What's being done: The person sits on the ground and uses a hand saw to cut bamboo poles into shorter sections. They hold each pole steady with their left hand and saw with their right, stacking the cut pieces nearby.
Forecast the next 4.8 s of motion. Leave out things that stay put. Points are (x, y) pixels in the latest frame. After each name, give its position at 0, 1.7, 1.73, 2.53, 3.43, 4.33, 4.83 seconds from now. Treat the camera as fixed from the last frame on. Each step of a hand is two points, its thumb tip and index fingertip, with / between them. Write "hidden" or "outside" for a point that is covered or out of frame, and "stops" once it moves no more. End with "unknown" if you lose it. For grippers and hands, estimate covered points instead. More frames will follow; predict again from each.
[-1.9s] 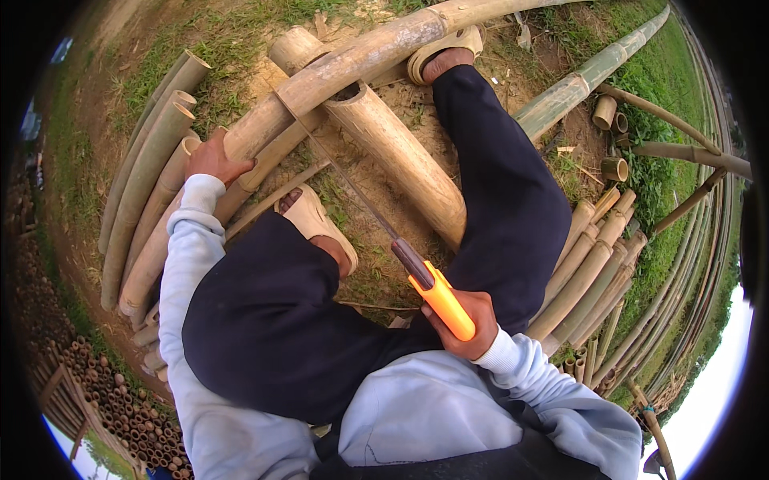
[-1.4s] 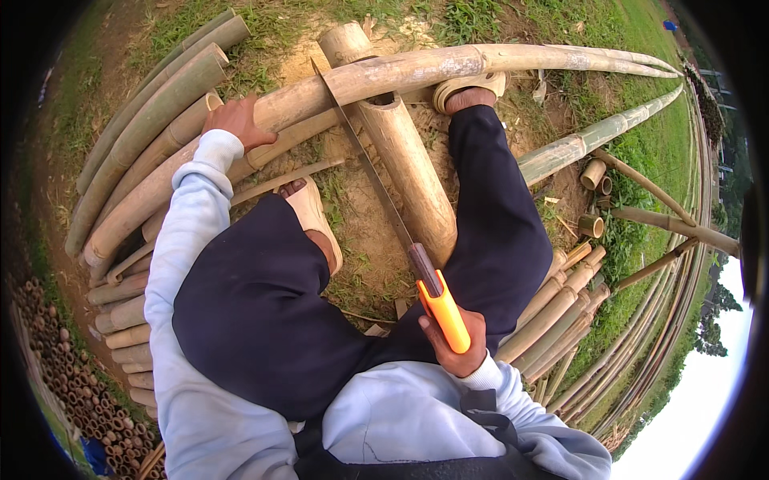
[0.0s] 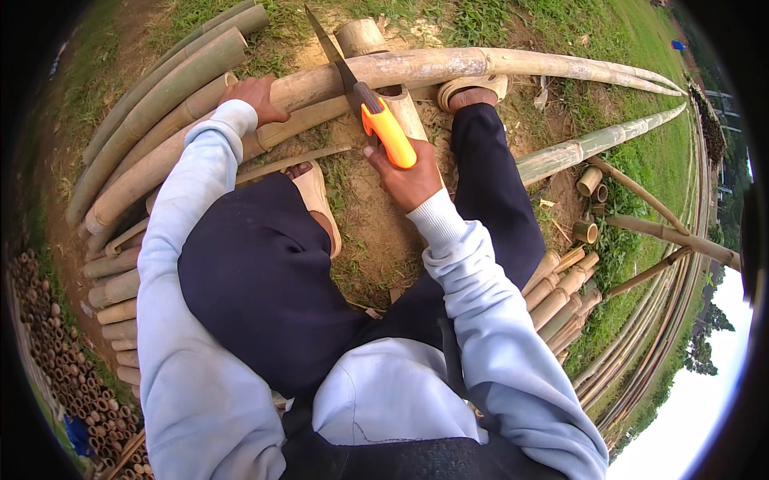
hand saw with orange handle: (365, 101) (415, 224) (424, 236) (365, 105) (418, 243) (371, 129) (359, 100)
right hand: (370, 162)/(383, 175) (412, 267)/(413, 252) (419, 278)/(419, 260) (367, 171)/(379, 180) (414, 290)/(416, 270) (374, 194)/(382, 194) (366, 167)/(374, 171)

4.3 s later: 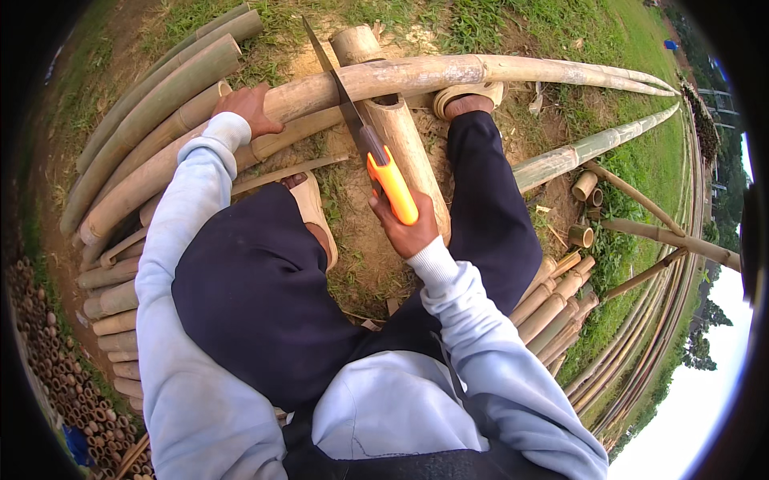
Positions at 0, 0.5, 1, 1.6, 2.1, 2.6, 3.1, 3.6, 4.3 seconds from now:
hand saw with orange handle: (370, 139) (358, 109) (355, 94) (356, 100) (303, 23) (313, 49) (330, 46) (404, 152) (389, 182)
short tan bamboo section: (180, 150) (179, 151) (181, 148) (180, 155) (196, 142) (272, 104) (209, 142) (191, 158) (182, 157)
long tan bamboo pole: (484, 68) (488, 72) (490, 73) (485, 71) (508, 88) (515, 81) (521, 73) (457, 71) (487, 70)
left hand: (276, 127)/(263, 91) (280, 126)/(262, 99) (281, 125)/(265, 97) (285, 130)/(267, 97) outside (448, 35)/(437, 20) (467, 61)/(458, 43) (379, 34)/(368, 17) (286, 130)/(270, 100)
right hand: (373, 205)/(380, 205) (365, 177)/(372, 182) (362, 163)/(368, 167) (358, 151)/(367, 160) (396, 131)/(398, 131) (370, 85)/(371, 85) (356, 58)/(360, 57) (375, 150)/(381, 152) (387, 241)/(393, 237)

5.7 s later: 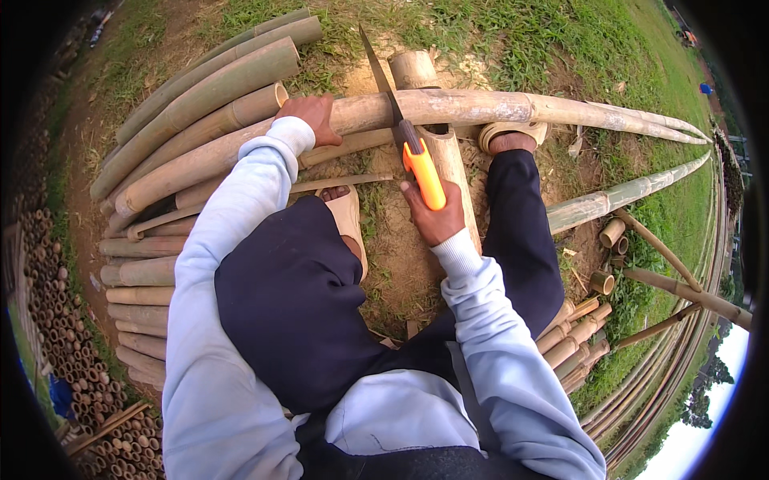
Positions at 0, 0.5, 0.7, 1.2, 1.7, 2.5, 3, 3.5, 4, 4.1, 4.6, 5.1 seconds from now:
hand saw with orange handle: (406, 134) (413, 146) (412, 184) (408, 153) (400, 123) (449, 270) (434, 231) (411, 166) (401, 141) (416, 201) (419, 178) (478, 193)
short tan bamboo section: (231, 149) (234, 150) (230, 154) (206, 173) (221, 158) (218, 163) (217, 162) (226, 157) (228, 155) (225, 159) (222, 169) (204, 146)
long tan bamboo pole: (531, 108) (533, 109) (521, 101) (522, 104) (528, 105) (523, 104) (523, 104) (524, 104) (526, 106) (523, 105) (514, 105) (514, 105)
left hand: (332, 140)/(317, 111) (331, 140)/(320, 109) (324, 142)/(314, 108) (331, 142)/(317, 114) (332, 139)/(319, 111) (329, 144)/(314, 117) (328, 141)/(314, 113) (328, 144)/(314, 114) (329, 141)/(315, 114) (325, 142)/(311, 116) (321, 156)/(311, 125) (278, 158)/(278, 98)
right hand: (404, 198)/(413, 207) (411, 212)/(417, 218) (410, 241)/(414, 241) (412, 208)/(418, 217) (399, 185)/(409, 196) (440, 316)/(440, 301) (427, 282)/(429, 275) (409, 226)/(417, 231) (400, 204)/(409, 212) (414, 257)/(420, 255) (415, 237)/(419, 228) (461, 263)/(468, 244)

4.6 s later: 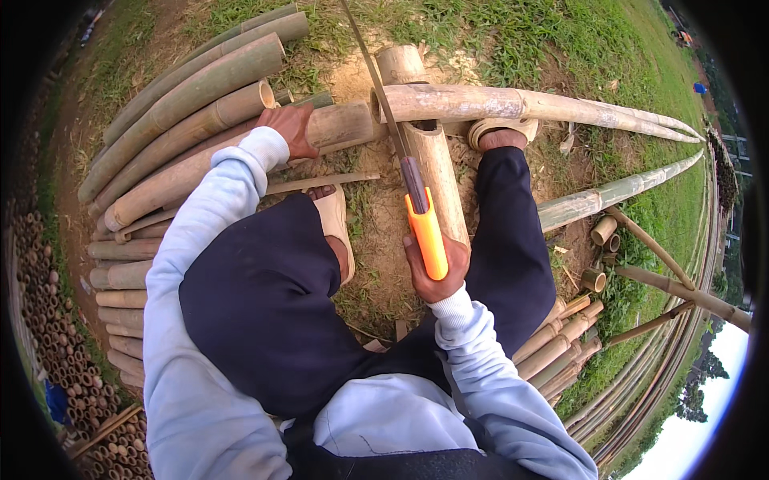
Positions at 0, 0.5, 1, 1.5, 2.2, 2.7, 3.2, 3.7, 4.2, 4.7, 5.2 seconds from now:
hand saw with orange handle: (411, 175) (472, 192) (523, 205) (510, 181) (498, 186) (590, 242) (596, 289) (613, 284) (616, 248) (591, 210) (593, 222)
short tan bamboo section: (207, 166) (187, 139) (201, 164) (145, 290) (172, 363) (125, 357) stops
long tan bamboo pole: (523, 104) (523, 104) (523, 104) (523, 104) (523, 104) (529, 105) (554, 107) (533, 104) (433, 105) (384, 110) (384, 110)
thin bamboo measuring stick: (274, 188) (274, 188) (274, 188) (274, 188) (274, 188) (274, 188) (274, 188) (274, 188) (274, 188) (274, 188) (190, 225)
left hand: (310, 151)/(301, 120) (265, 154)/(266, 91) (241, 178)/(243, 115) (169, 307)/(162, 259) (210, 361)/(192, 324) (377, 129)/(386, 98) (447, 118)/(442, 87) (356, 129)/(358, 93) (159, 206)/(158, 161) (269, 199)/(265, 177) (263, 182)/(265, 167)
right hand: (406, 237)/(410, 228) (454, 264)/(461, 245) (507, 272)/(501, 276) (507, 256)/(497, 266) (502, 261)/(497, 263) (564, 290)/(562, 295) (571, 325)/(569, 330) (584, 326)/(580, 328) (587, 307)/(584, 307) (575, 288)/(566, 299) (570, 295)/(563, 308)

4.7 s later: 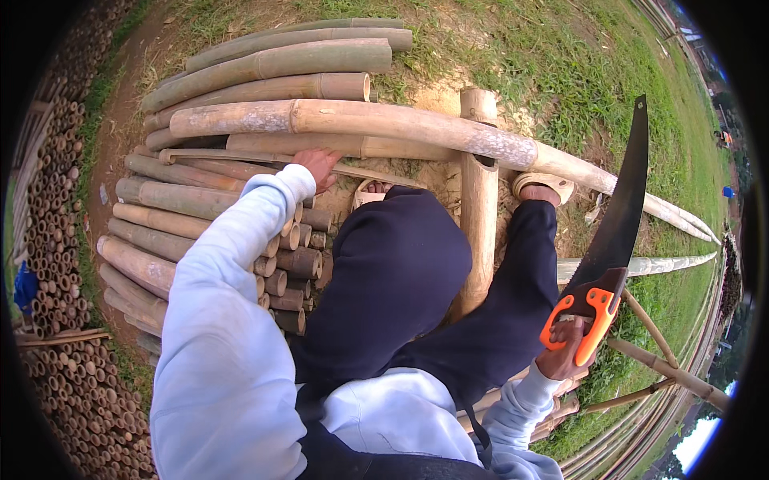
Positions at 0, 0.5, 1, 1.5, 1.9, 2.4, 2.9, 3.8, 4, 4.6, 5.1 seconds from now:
hand saw with orange handle: (604, 258) (604, 267) (602, 264) (605, 276) (589, 260) (520, 235) (520, 243) (473, 223) (471, 241) (478, 162) (476, 166)
long tan bamboo pole: (463, 134) (463, 134) (463, 134) (463, 134) (463, 134) (463, 134) (502, 143) (495, 147) (491, 141) stops
thin bamboo measuring stick: (282, 158) (303, 149) (291, 133) (304, 110) (305, 101) (316, 105) (324, 106) (326, 111) (327, 110) (334, 107) (325, 104)
left hand: (330, 178)/(332, 158) (328, 162)/(334, 150) (340, 170)/(339, 135) (369, 138)/(365, 106) (381, 118)/(372, 92) (384, 126)/(382, 90) (411, 143)/(406, 115) (394, 147)/(393, 117) (394, 145)/(388, 118) (397, 144)/(391, 117) (395, 139)/(394, 109)
right hand: (579, 320)/(570, 329) (575, 325)/(566, 336) (574, 322)/(562, 333) (576, 330)/(564, 338) (561, 320)/(555, 321) (500, 295)/(504, 283) (497, 302)/(501, 290) (449, 278)/(457, 269) (447, 285)/(455, 280) (456, 219)/(460, 229) (453, 220)/(458, 222)

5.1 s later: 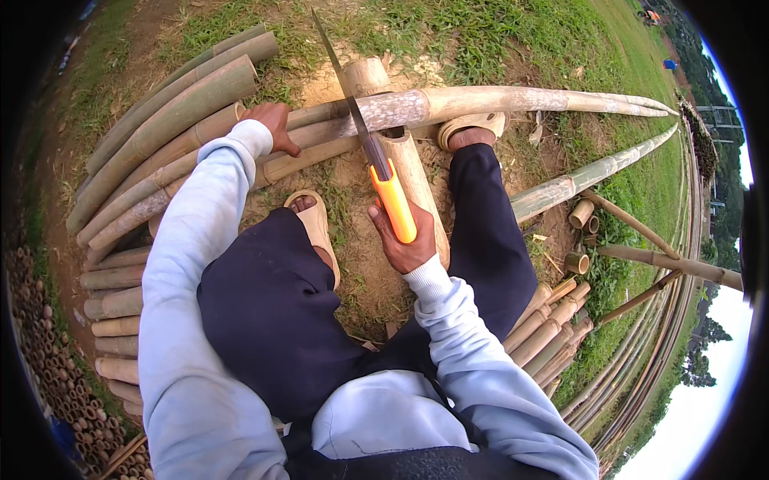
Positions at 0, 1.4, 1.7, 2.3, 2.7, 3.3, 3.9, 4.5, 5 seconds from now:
hand saw with orange handle: (375, 151) (370, 127) (375, 131) (388, 198) (375, 133) (369, 140) (403, 246) (374, 135) (396, 199)
thin bamboo measuring stick: (210, 154) (209, 153) (238, 122) (267, 201) stops
left hand: (291, 154)/(280, 122) (292, 155)/(280, 127) (297, 169)/(279, 113) (296, 151)/(282, 121) (298, 147)/(287, 112) (295, 147)/(284, 111) (294, 150)/(282, 114) (300, 143)/(284, 104) (299, 149)/(281, 119)
right hand: (372, 220)/(381, 218) (371, 201)/(377, 208) (372, 185)/(375, 187) (387, 258)/(391, 257) (375, 198)/(384, 208) (373, 211)/(378, 216) (400, 294)/(399, 284) (367, 192)/(376, 189) (397, 258)/(398, 248)

